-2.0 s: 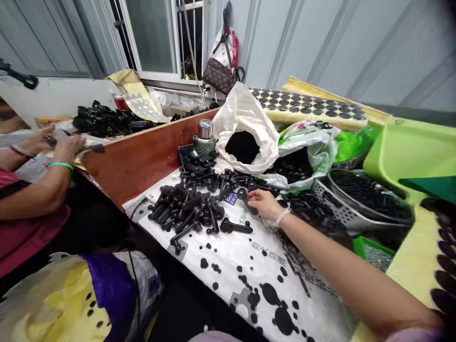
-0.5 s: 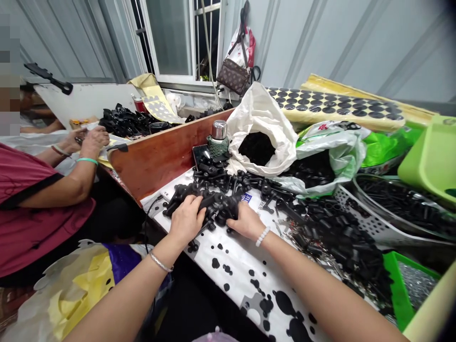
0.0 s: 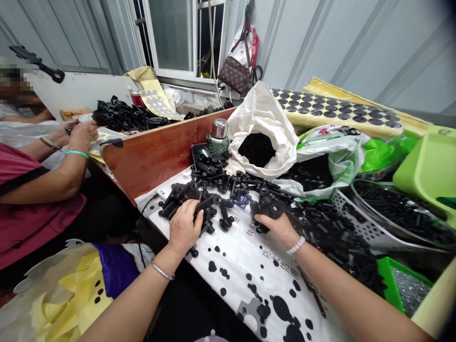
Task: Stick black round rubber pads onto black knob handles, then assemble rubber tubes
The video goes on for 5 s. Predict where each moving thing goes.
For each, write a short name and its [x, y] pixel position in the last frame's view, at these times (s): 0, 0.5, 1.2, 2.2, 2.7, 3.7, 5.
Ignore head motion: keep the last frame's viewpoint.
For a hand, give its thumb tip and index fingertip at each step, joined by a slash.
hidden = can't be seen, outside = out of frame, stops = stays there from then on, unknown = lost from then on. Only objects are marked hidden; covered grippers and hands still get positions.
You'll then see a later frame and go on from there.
bunch of black knob handles: [268, 208] [273, 204] [280, 199] outside hidden hidden hidden
bunch of black knob handles: hidden hidden hidden [183, 219] [206, 205] [218, 200] outside
bunch of black knob handles: hidden hidden hidden [192, 225] [192, 225] [200, 200] outside

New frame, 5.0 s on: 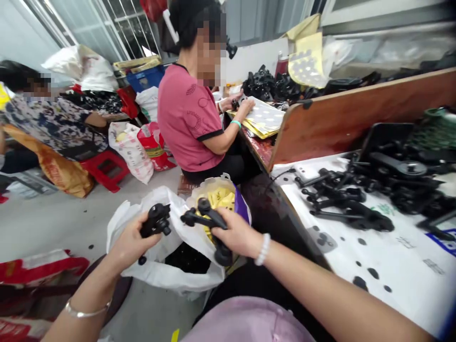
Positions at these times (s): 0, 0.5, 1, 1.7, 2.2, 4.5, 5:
bunch of black knob handles: [341, 198] [341, 198] [341, 198] [361, 198] [370, 208] hidden hidden
right hand: [216, 230]/[210, 224] [261, 228]/[253, 224] [390, 221]/[378, 212] [384, 224]/[365, 185] [372, 238]/[370, 198] outside outside

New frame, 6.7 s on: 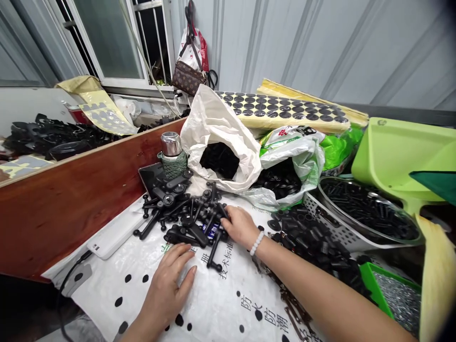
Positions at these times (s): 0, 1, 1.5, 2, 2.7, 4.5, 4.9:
yellow sheet of black round pads: [440, 280] [440, 280] [440, 280] outside outside outside outside
right hand: [224, 218]/[224, 216] [220, 232]/[219, 217] unknown

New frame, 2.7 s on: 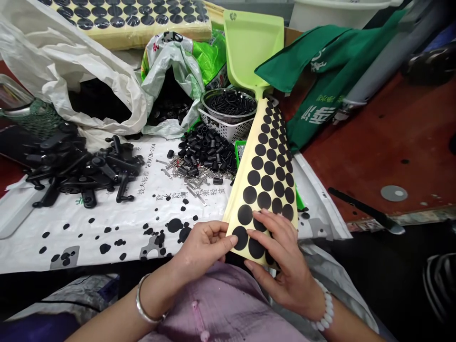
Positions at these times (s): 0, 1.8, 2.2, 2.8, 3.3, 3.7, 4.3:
yellow sheet of black round pads: [265, 181] [260, 174] [255, 168] stops
black round rubber pad: [239, 237] [242, 239] [226, 212] [201, 192] [223, 185] [209, 209] [205, 211]
black knob handle: hidden hidden [113, 183] [193, 206] [194, 214] [198, 214] [192, 218]
left hand: [240, 237]/[239, 237] [225, 216]/[227, 220] [120, 187]/[118, 180] [181, 219]/[189, 205] [204, 219]/[204, 201] [208, 225]/[206, 198] [206, 225]/[205, 197]
right hand: [253, 258]/[248, 233] [252, 249]/[247, 248] [233, 208]/[229, 213] [206, 204]/[209, 172] [232, 194]/[231, 188] [214, 200]/[220, 210] [208, 204]/[214, 211]

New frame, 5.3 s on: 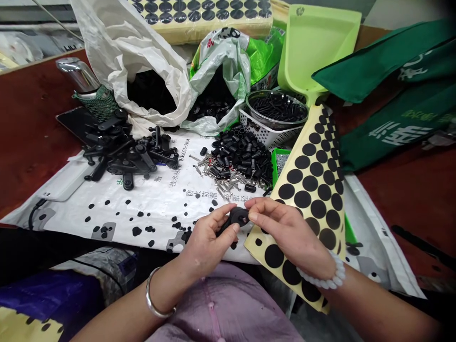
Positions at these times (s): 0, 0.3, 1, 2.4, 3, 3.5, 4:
yellow sheet of black round pads: [310, 185] [310, 185] [310, 185] [315, 194] [316, 199] [309, 197] [309, 189]
black round rubber pad: [240, 216] [237, 216] [233, 216] [196, 183] stops
black knob handle: [231, 221] [229, 220] [228, 220] [187, 189] stops
black round rubber pad: [274, 256] [274, 256] [274, 256] [274, 256] [281, 264] [277, 265] [298, 247]
left hand: [240, 226]/[238, 206] [237, 224]/[235, 206] [238, 223]/[233, 206] [268, 248]/[265, 236] [295, 266]/[287, 267] [286, 252]/[278, 254] [232, 217]/[230, 210]
right hand: [249, 211]/[254, 222] [247, 211]/[250, 218] [244, 212]/[249, 201] [286, 264]/[291, 245] [303, 269]/[291, 257] [304, 279]/[287, 275] [328, 266]/[318, 264]

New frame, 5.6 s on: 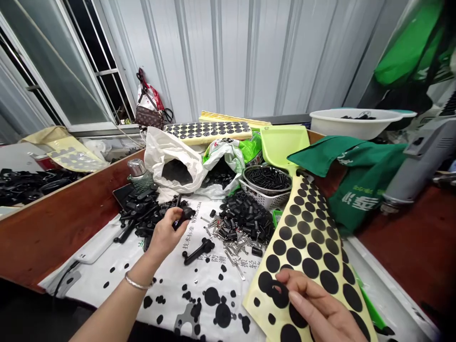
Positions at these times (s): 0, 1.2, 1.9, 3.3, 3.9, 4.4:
black round rubber pad: [279, 294] [238, 280] [238, 278] [234, 276] [235, 282] [226, 280]
black knob handle: [183, 218] [228, 283] [228, 284] [228, 281] [231, 291] [221, 283]
left hand: [187, 221]/[184, 212] [237, 298]/[236, 265] [237, 300]/[235, 266] [235, 285]/[234, 268] [237, 286]/[236, 273] [222, 276]/[225, 267]
right hand: [291, 290]/[288, 297] [245, 271]/[241, 269] [244, 270]/[239, 266] [243, 273]/[244, 279] [244, 278]/[248, 265] [250, 273]/[246, 282]

